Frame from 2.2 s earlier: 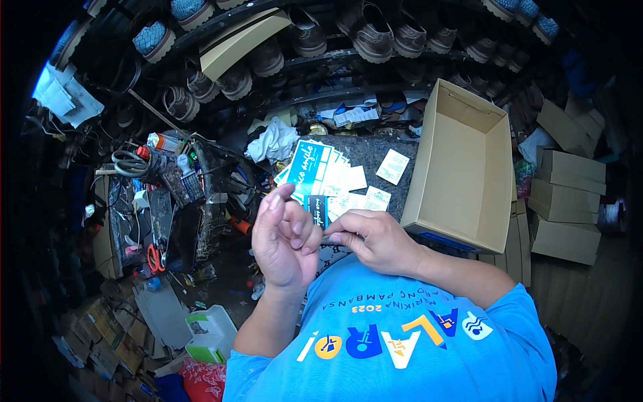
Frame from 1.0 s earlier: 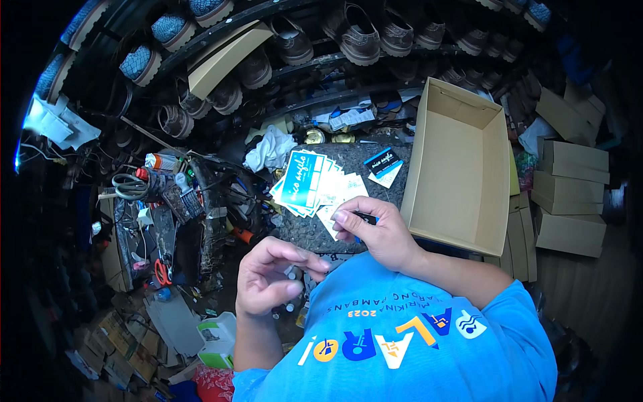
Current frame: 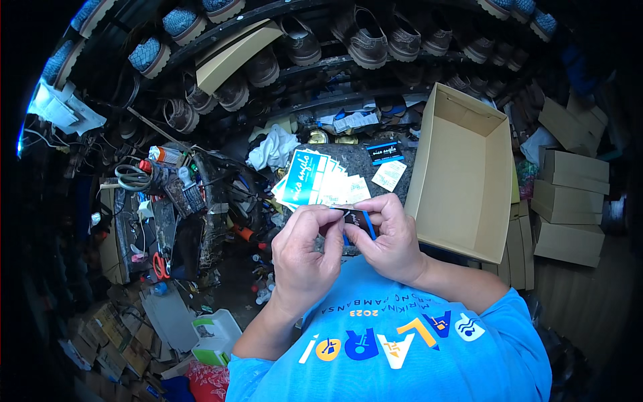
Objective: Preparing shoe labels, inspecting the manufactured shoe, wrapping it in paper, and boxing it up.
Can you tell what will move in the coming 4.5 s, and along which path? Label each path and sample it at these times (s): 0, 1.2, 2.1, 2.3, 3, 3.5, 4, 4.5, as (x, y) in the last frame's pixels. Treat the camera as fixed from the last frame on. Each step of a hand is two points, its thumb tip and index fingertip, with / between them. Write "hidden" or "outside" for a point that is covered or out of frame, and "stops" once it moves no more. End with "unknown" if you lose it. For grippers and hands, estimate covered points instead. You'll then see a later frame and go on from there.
black and blue brand tag: (359, 222) (354, 230) (335, 245) stops
black and blue brand tag: (385, 153) (385, 153) (385, 153) (385, 153) (423, 161) (383, 132) (356, 157) hidden
small white printed label: hidden hidden hidden (350, 162) (362, 184) (313, 156) (325, 231) (325, 224)
left hand: (337, 223)/(336, 214) (346, 241)/(339, 210) (267, 177)/(266, 171) (305, 165)/(306, 160) (358, 176)/(361, 176) (313, 162)/(310, 159) (316, 240)/(303, 220) (354, 141)/(341, 139)
right hand: (345, 228)/(358, 206) (354, 236)/(348, 191) (421, 160)/(404, 144) (442, 184)/(428, 157) (447, 211)/(441, 179) (417, 170)/(416, 165) (370, 162)/(350, 159) (366, 245)/(334, 226)

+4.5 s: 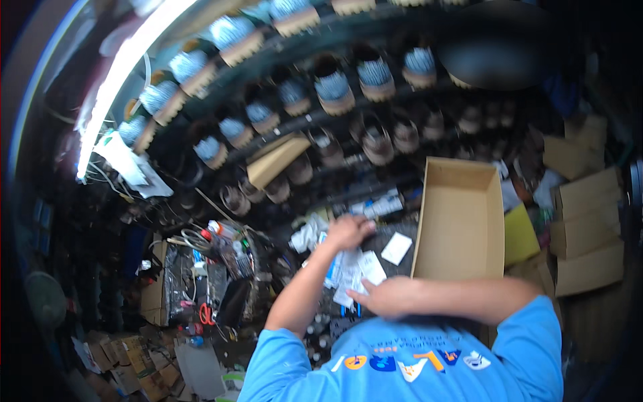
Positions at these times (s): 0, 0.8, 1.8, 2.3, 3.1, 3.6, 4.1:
open cardboard shoe box: (460, 226) (449, 229) (458, 230) (461, 175) stops
printed white wrapping paper: hidden hidden hidden outside (444, 129) (433, 224) (427, 229)
left hand: (372, 226)/(364, 225) (361, 215)/(359, 204) outside unknown
right hand: (375, 307)/(351, 292) (422, 298)/(429, 288) (452, 307)/(460, 307) (490, 280)/(508, 245) (570, 192)/(558, 167) (515, 294)/(513, 270) (406, 314)/(423, 250)

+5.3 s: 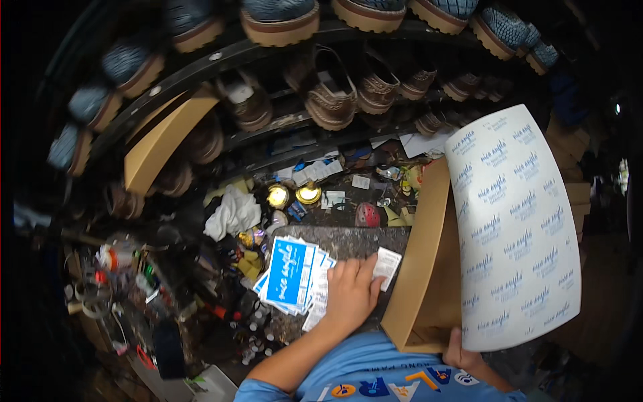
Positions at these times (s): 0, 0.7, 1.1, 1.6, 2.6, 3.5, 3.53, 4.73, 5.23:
printed white wrapping paper: (512, 231) (471, 264) (407, 262) (442, 273) (470, 281) (527, 252) (527, 252) (527, 252) (463, 265)
green, black and blue brogue shoe: hidden hidden hidden hidden hidden (499, 257) (497, 255) (480, 238) (512, 230)
left hand: (380, 280)/(375, 259) (433, 348)/(452, 314) (155, 271)/(85, 253) unknown
right hand: (447, 336)/(449, 322) (414, 324)/(405, 305) (387, 331)/(385, 297) (380, 346)/(377, 303) (395, 349)/(400, 285) (507, 289)/(478, 252) (506, 288)/(478, 251) (518, 299)/(532, 276) (507, 271)/(507, 258)

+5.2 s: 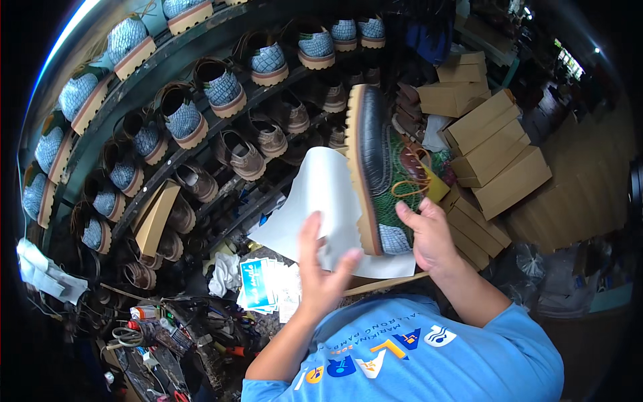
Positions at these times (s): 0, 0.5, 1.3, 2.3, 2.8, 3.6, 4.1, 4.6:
printed white wrapping paper: (323, 213) (331, 215) (243, 202) (377, 205) (403, 204) (355, 221) stops
green, black and blue brogue shoe: (384, 173) (408, 172) (361, 220) hidden hidden hidden hidden hidden
white-backed hang tag: hidden hidden hidden (313, 252) (318, 251) (322, 250) (294, 260) (330, 277)
left hand: (354, 254)/(317, 214) (276, 250)/(293, 242) (330, 286)/(278, 253) (350, 338)/(356, 308) (395, 240)/(377, 179) (323, 254)/(308, 240) (288, 281)/(276, 271) (305, 327)/(313, 307)
right hand: (397, 204)/(393, 195) (439, 184)/(417, 181) (367, 225)/(360, 226) (374, 249)/(359, 253) (448, 206)/(424, 202) (409, 255)/(410, 219) (320, 228)/(310, 249) (315, 257)/(304, 251)

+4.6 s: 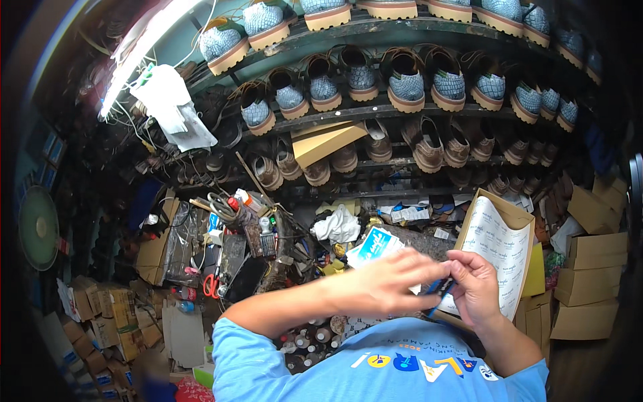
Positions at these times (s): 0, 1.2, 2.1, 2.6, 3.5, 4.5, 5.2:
green, black and blue brogue shoe: (223, 45) (365, 198) (515, 270) stops
white-backed hang tag: (442, 286) (572, 325) (489, 336) hidden hidden hidden hidden
left hand: (411, 308)/(436, 296) (301, 305)/(265, 261) (490, 279)/(501, 273) (497, 289)/(505, 287) (498, 270)/(502, 264) (499, 276)/(502, 268) (492, 260)/(493, 260)
right hand: (457, 262)/(451, 252) (590, 303)/(584, 292) (506, 301)/(503, 299) (507, 296)/(508, 293) (512, 282)/(519, 282) (513, 282)/(518, 283) (509, 325)/(512, 305)

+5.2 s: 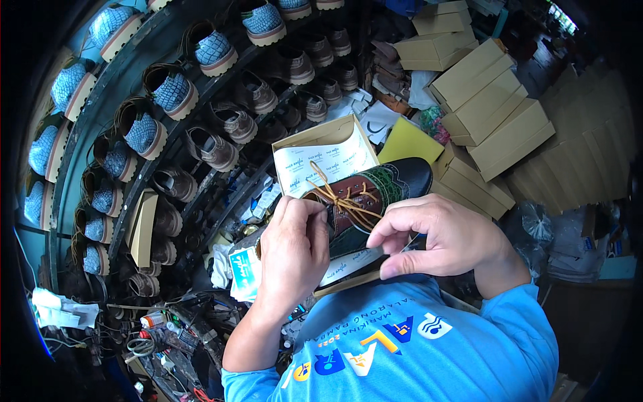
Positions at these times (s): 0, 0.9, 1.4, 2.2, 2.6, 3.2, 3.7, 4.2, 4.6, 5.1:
open cardboard shoe box: (334, 191) (334, 191) (334, 191) (334, 191) (334, 191) (334, 191) (334, 191) (334, 191) (353, 200) (330, 207)
green, black and blue brogue shoe: (352, 206) (352, 206) (352, 206) (352, 206) (354, 204) (300, 196) (276, 204) (267, 215) (295, 204) (352, 190)
left hand: (317, 216)/(316, 216) (340, 231)/(341, 212) (340, 226)/(311, 190) (340, 236)/(319, 213) (345, 220)/(319, 167) (273, 266)/(264, 206) (321, 296)/(282, 217) (318, 304)/(284, 227) (306, 260)/(325, 212) (361, 197)/(372, 199)
right hand: (387, 273)/(377, 245) (357, 220)/(352, 210) (366, 224)/(362, 216) (371, 244)/(363, 212) (440, 135)/(420, 133) (374, 270)/(324, 211) (324, 329)/(258, 207) (355, 297)/(277, 215) (346, 121)/(355, 104) (358, 129)/(344, 129)

